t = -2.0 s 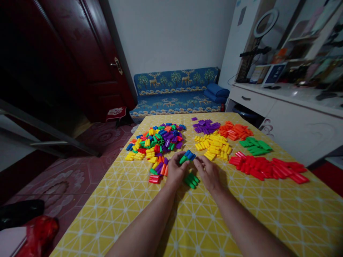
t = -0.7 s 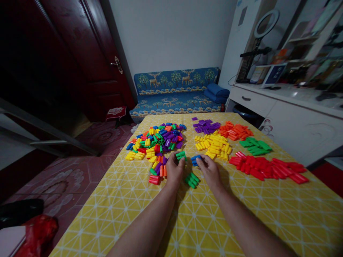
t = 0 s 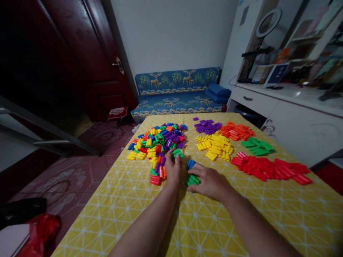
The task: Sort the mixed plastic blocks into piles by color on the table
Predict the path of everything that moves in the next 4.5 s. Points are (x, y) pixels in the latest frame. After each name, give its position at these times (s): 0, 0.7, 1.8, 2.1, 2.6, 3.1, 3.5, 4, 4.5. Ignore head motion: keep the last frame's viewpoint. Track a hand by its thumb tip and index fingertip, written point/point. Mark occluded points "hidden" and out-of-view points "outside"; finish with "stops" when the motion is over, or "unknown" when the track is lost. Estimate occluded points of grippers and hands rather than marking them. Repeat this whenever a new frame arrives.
green ridged block: (193, 181) (197, 162) (244, 141) (245, 142) hidden hidden hidden hidden hidden
small green block: (177, 153) (186, 155) (241, 140) (242, 143) hidden hidden hidden hidden hidden
blue ridged block: hidden hidden (173, 157) (173, 157) (173, 157) (173, 157) (176, 156) (180, 156) (184, 155)
left hand: (178, 155)/(176, 149) (187, 156)/(183, 151) (189, 159)/(192, 156) (188, 160)/(192, 155) (189, 160)/(192, 156) (185, 165)/(190, 155) (183, 163)/(189, 156) (181, 165)/(182, 153) (183, 161)/(187, 152)
right hand: (189, 186)/(188, 175) (198, 162)/(198, 159) (239, 141)/(244, 140) (241, 141)/(246, 142) (252, 138)/(257, 140) (208, 152)/(206, 149) (192, 167)/(188, 160) (193, 168)/(192, 157) (192, 166)/(192, 157)

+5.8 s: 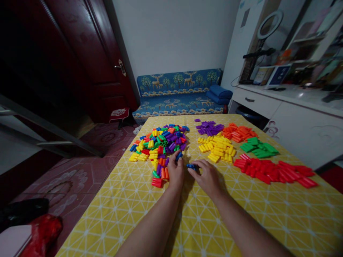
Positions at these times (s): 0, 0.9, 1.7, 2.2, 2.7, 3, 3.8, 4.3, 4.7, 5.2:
blue ridged block: (193, 167) (197, 164) (196, 159) (196, 159) (194, 160) (193, 160) (192, 161) (186, 157) (195, 164) (196, 163)
blue ridged block: (179, 156) (185, 164) (186, 164) (186, 164) (186, 164) (185, 164) (181, 163) (191, 180) stops
left hand: (180, 158)/(181, 150) (193, 160)/(194, 158) (193, 161)/(193, 161) (193, 161)/(193, 159) (192, 163)/(195, 159) (191, 163)/(194, 159) (186, 159)/(188, 158) (185, 158)/(184, 151) (192, 160)/(189, 150) (192, 160)/(193, 155)
right hand: (191, 168)/(191, 164) (201, 159)/(198, 160) (196, 163)/(196, 161) (196, 163)/(196, 161) (197, 161)/(194, 156) (195, 163)/(192, 157) (194, 164)/(192, 159) (193, 165)/(191, 158) (193, 165)/(191, 158) (194, 164)/(195, 159)

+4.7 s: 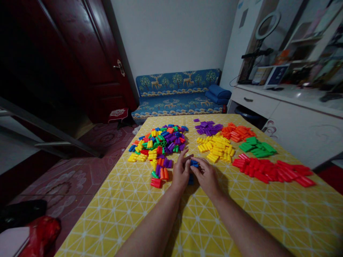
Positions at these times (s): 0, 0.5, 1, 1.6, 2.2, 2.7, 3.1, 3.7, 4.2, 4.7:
blue ridged block: (194, 163) (195, 163) (200, 160) (201, 160) (188, 165) stops
purple ridged block: hidden hidden hidden hidden hidden hidden hidden (180, 163) (185, 165) (199, 162)
left hand: (191, 160)/(188, 150) (191, 160)/(192, 155) (193, 162)/(196, 160) (201, 186)/(195, 173) (177, 157)/(176, 145) (176, 156)/(177, 143) (177, 156)/(179, 147) (182, 150)/(184, 148) (177, 149)/(179, 146) (175, 151)/(179, 147)
right hand: (192, 165)/(190, 158) (193, 164)/(194, 159) (199, 160)/(200, 157) (202, 159)/(202, 157) (192, 168)/(188, 157) (192, 169)/(188, 159) (192, 169)/(188, 160) (192, 167)/(190, 155) (188, 168)/(186, 156) (196, 163)/(196, 160)

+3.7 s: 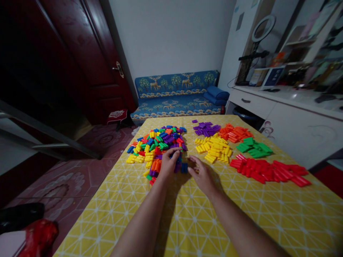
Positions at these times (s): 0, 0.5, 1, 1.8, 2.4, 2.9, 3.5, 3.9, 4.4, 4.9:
blue ridged block: (184, 168) (184, 168) (184, 168) (184, 168) (184, 168) (184, 168) (184, 168) (185, 164) (188, 159) (188, 160)
purple ridged block: (177, 164) (182, 166) (197, 163) (192, 169) stops
purple ridged block: hidden (175, 151) (177, 154) (175, 153) (192, 163) (204, 139) hidden hidden hidden hidden
left hand: (180, 151)/(182, 150) (175, 150)/(177, 147) (173, 152)/(177, 148) (177, 155)/(178, 150) (190, 160)/(194, 154) (187, 158)/(190, 159) (184, 157)/(188, 159) (181, 155)/(184, 157) (178, 160)/(177, 154) (173, 155)/(177, 151)
right hand: (190, 168)/(187, 156) (186, 169)/(184, 157) (193, 164)/(194, 161) (187, 168)/(187, 157) (192, 165)/(188, 158) (204, 140)/(205, 138) (193, 155)/(192, 151) (189, 170)/(185, 163) (186, 163)/(188, 157) (186, 166)/(187, 157)

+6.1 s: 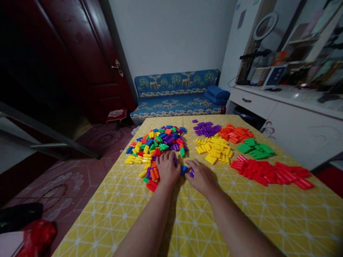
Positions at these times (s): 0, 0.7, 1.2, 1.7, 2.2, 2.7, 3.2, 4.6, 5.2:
purple ridged block: (191, 173) (192, 166) (196, 159) (193, 160) (191, 160) (205, 132) hidden hidden hidden
purple ridged block: (176, 162) (179, 160) (181, 158) (186, 158) (183, 161) (183, 161) (183, 161) (181, 160) hidden
orange ridged block: hidden hidden hidden hidden hidden hidden hidden (177, 157) (191, 160)
left hand: (177, 162)/(176, 153) (185, 165)/(186, 158) (179, 162)/(185, 157) (184, 159)/(188, 157) (180, 156)/(182, 158) (179, 156)/(181, 159) (177, 156)/(179, 159) (178, 160)/(182, 152) (188, 162)/(187, 154)
right hand: (189, 173)/(186, 162) (192, 168)/(188, 158) (193, 160)/(194, 156) (195, 159)/(192, 154) (191, 161)/(191, 155) (203, 133)/(205, 131) (181, 149)/(185, 146) unknown

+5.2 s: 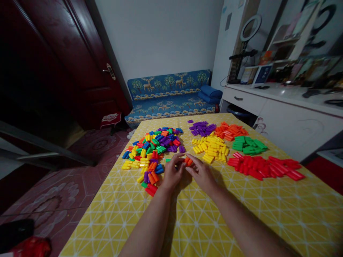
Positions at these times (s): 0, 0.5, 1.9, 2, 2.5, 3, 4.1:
purple ridged block: hidden hidden (183, 161) (185, 159) (188, 162) (192, 149) (185, 148)
orange ridged block: (189, 161) (217, 153) (235, 166) stops
left hand: (186, 163)/(185, 155) (185, 163)/(187, 162) (183, 164)/(184, 157) (184, 163)/(187, 158) (186, 163)/(187, 168) (183, 161)/(184, 168) (182, 161)/(184, 168)
right hand: (188, 167)/(185, 155) (220, 153)/(219, 150) (188, 168)/(185, 161) (187, 166)/(186, 157) (189, 163)/(189, 162) (192, 146)/(191, 145) (186, 147)/(184, 145)

